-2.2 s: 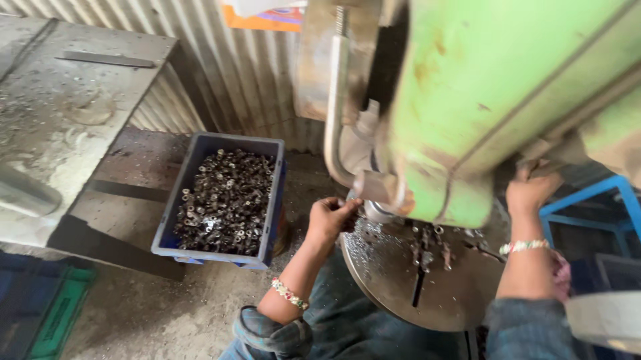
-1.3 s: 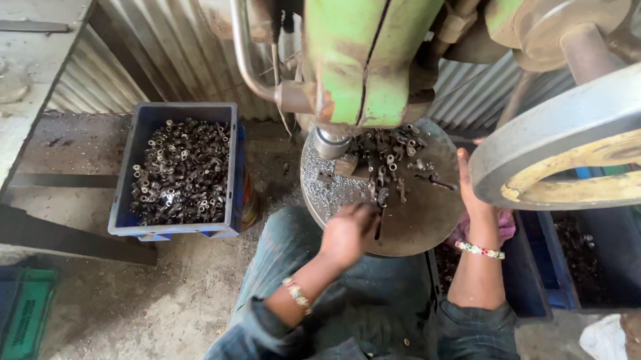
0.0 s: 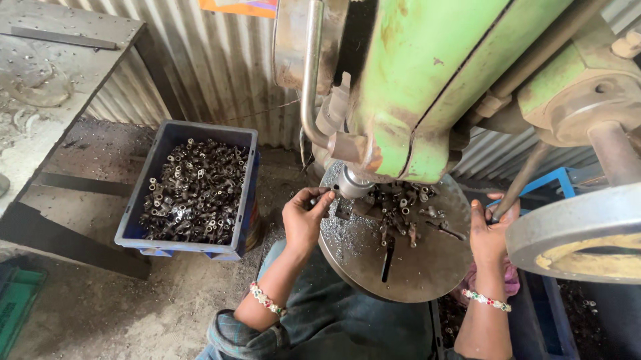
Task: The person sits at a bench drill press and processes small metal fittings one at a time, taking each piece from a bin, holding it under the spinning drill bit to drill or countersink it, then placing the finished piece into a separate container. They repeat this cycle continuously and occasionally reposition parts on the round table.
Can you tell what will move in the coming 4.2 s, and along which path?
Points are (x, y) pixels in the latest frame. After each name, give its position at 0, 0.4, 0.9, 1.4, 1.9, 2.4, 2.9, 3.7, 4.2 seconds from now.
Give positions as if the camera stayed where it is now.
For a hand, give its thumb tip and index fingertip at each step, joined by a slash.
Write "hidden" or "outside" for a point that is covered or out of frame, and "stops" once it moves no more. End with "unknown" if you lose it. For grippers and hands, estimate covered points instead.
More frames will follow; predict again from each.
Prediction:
steel drill press feed lever: (520, 182) (520, 185) (517, 177) (489, 157) (522, 180) (497, 157) (517, 177) (497, 204) (519, 179)
small dark metal fitting: (325, 197) (330, 196) (328, 198) (326, 191) (324, 190) (326, 194) (302, 180) hidden hidden
left hand: (332, 195)/(329, 193) (326, 192)/(332, 193) (331, 195)/(332, 197) (327, 187)/(327, 190) (316, 177)/(315, 192) (330, 184)/(331, 195) (286, 179)/(296, 184) (390, 235)/(380, 215) (328, 192)/(325, 193)
right hand: (472, 203)/(492, 196) (475, 202)/(491, 198) (486, 169)/(497, 168) (481, 155)/(479, 142) (484, 218)/(485, 210) (482, 145)/(477, 142) (474, 180)/(472, 180) (471, 194)/(487, 191) (474, 202)/(489, 198)

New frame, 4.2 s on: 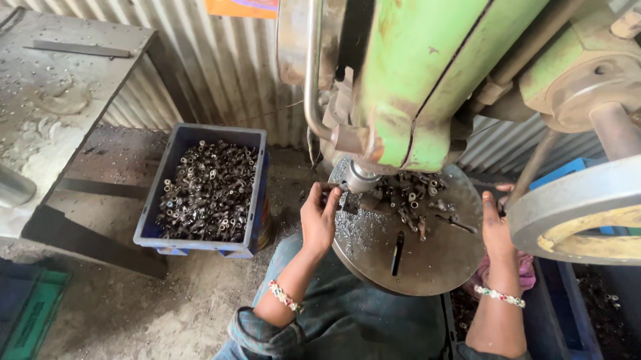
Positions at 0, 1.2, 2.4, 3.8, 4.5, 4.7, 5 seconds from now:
steel drill press feed lever: (531, 170) (535, 175) (532, 176) (510, 194) (519, 181) (509, 190) (539, 140)
small dark metal fitting: hidden hidden hidden hidden (358, 226) (326, 207) (338, 187)
left hand: (336, 188)/(333, 190) (340, 185)/(338, 190) (330, 180)/(329, 190) (409, 252)/(416, 241) (365, 227)/(363, 222) (331, 204)/(329, 202) (338, 190)/(336, 186)
right hand: (485, 194)/(500, 190) (490, 180)/(503, 180) (496, 200)/(492, 195) (479, 186)/(505, 168) (488, 174)/(498, 179) stops

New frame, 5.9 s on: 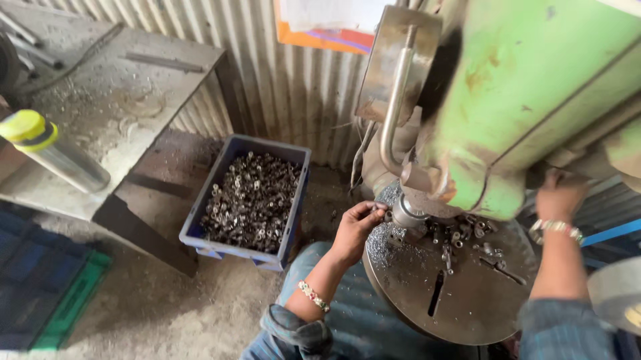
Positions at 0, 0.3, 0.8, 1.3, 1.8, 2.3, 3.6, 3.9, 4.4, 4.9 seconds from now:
steel drill press feed lever: (561, 174) (606, 222) (597, 232) (594, 223) (592, 214) hidden (590, 228) (594, 226) (596, 226) (574, 181)
small dark metal fitting: (384, 212) (361, 213) (381, 216) (389, 214) (385, 242) hidden hidden hidden hidden hidden
left hand: (382, 212)/(385, 208) (363, 204)/(362, 212) (380, 208)/(382, 217) (395, 199)/(397, 210) (389, 250)/(390, 255) (444, 269)/(452, 264) (378, 228)/(372, 216) (379, 230)/(378, 214) (378, 220)/(381, 216) (376, 218)/(379, 214)
right hand: (551, 164)/(547, 163) (552, 250)/(547, 247) (553, 245)/(549, 241) (557, 146)/(552, 147) (527, 231)/(544, 235) (526, 226)/(539, 228) (535, 239)/(549, 240) (536, 238)/(550, 239) (545, 225)/(560, 226) (544, 169)/(547, 154)

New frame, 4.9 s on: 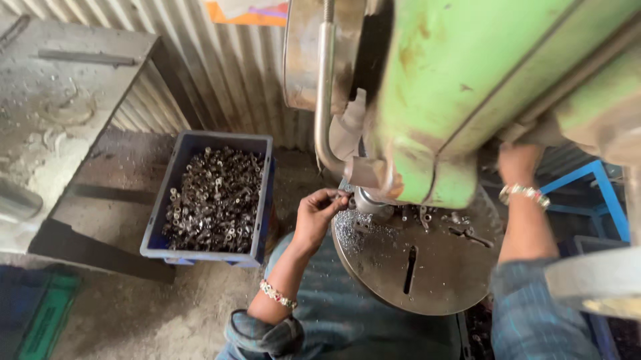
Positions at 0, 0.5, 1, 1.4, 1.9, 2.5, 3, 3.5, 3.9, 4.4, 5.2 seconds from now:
steel drill press feed lever: (531, 138) (554, 180) (552, 184) (533, 182) (509, 178) (479, 175) (492, 171) hidden hidden hidden hidden
small dark metal fitting: hidden hidden hidden hidden hidden hidden hidden hidden hidden (313, 215) (326, 204)
left hand: (345, 200)/(347, 196) (333, 185)/(332, 201) (345, 195)/(345, 205) (357, 184)/(354, 193) (317, 225)/(327, 230) (447, 214)/(452, 189) (423, 235)/(424, 220) (421, 223)/(412, 208) (406, 224)/(400, 213) (308, 213)/(311, 206) (324, 200)/(329, 195)
right hand: (502, 129)/(504, 114) (506, 214)/(505, 209) (511, 193)/(507, 190) (506, 115)/(505, 113) (517, 214)/(515, 213) (473, 208)/(482, 207) (484, 200)/(495, 200) (479, 200)/(488, 198) (484, 200)/(512, 187) (483, 207)/(497, 195) (503, 215)/(513, 204)

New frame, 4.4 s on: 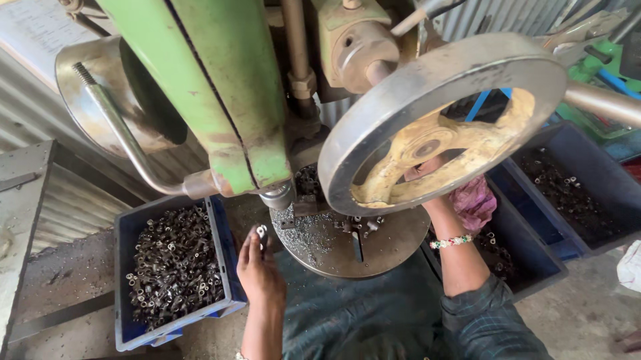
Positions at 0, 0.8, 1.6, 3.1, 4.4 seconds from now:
steel drill press feed lever: hidden hidden (419, 121) (430, 102) (434, 115)
small dark metal fitting: (262, 237) (272, 221) (251, 222) (264, 246) hidden
left hand: (256, 237)/(258, 229) (267, 219)/(271, 212) (252, 218)/(255, 222) (248, 242)/(253, 237) (283, 222)/(274, 211)
right hand: (401, 159)/(407, 143) (418, 157)/(422, 144) (422, 132)/(420, 125) (430, 139)/(421, 132) (410, 148)/(420, 136)

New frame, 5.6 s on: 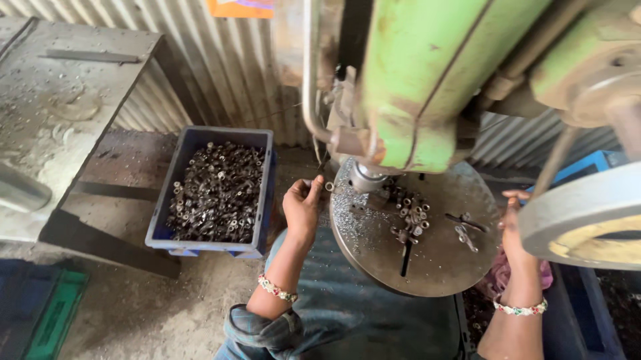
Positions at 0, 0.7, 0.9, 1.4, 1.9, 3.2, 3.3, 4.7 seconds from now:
steel drill press feed lever: (552, 165) (540, 160) hidden hidden hidden (550, 178) stops
small dark metal fitting: (324, 186) (342, 195) (347, 191) (266, 157) hidden hidden hidden hidden
left hand: (323, 179)/(324, 188) (345, 183)/(342, 194) (349, 179)/(344, 189) (265, 179)/(282, 180) (460, 254)/(476, 240) (332, 192)/(337, 188) (330, 192)/(336, 188) (336, 179)/(335, 180)
right hand: (511, 193)/(507, 192) (508, 159)/(501, 156) (507, 106)/(499, 104) (506, 203)/(509, 193) (490, 198)/(530, 177) (503, 196)/(521, 191) (504, 195)/(520, 190) (512, 198)/(508, 197)

